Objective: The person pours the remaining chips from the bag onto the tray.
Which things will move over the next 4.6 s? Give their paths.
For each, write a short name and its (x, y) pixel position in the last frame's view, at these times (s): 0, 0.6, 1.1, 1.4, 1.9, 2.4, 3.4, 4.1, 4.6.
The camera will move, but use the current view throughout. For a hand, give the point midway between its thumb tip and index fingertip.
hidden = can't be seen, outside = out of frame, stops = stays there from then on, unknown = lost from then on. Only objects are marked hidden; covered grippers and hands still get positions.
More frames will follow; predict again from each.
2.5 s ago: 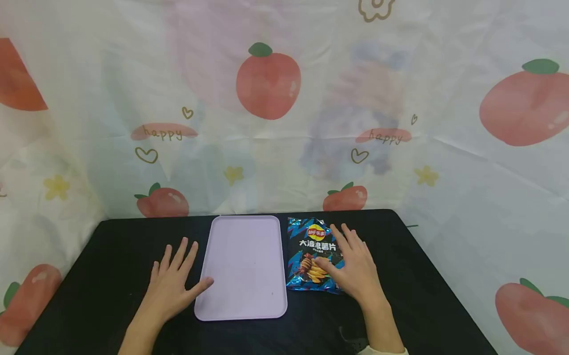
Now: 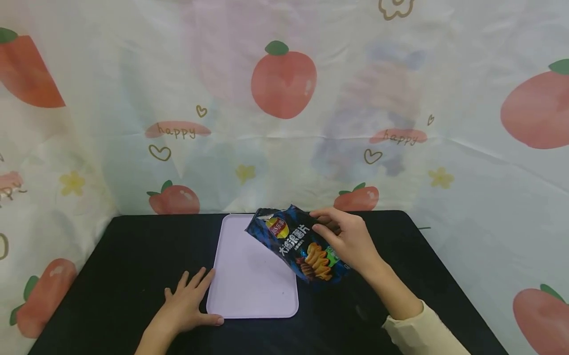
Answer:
blue chip bag: (298, 245) (288, 247) (286, 248) (284, 248) (278, 244) (282, 246) (284, 245) (294, 245) (290, 245)
right hand: (321, 221) (298, 224) (288, 224) (282, 224) (276, 219) (274, 223) (275, 221) stops

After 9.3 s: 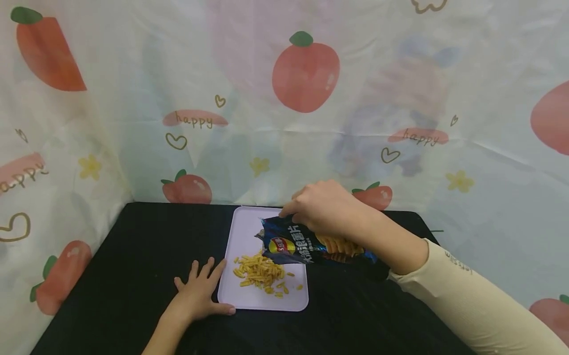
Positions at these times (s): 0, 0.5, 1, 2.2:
right hand: (297, 220) (299, 223) (299, 221) (333, 206)

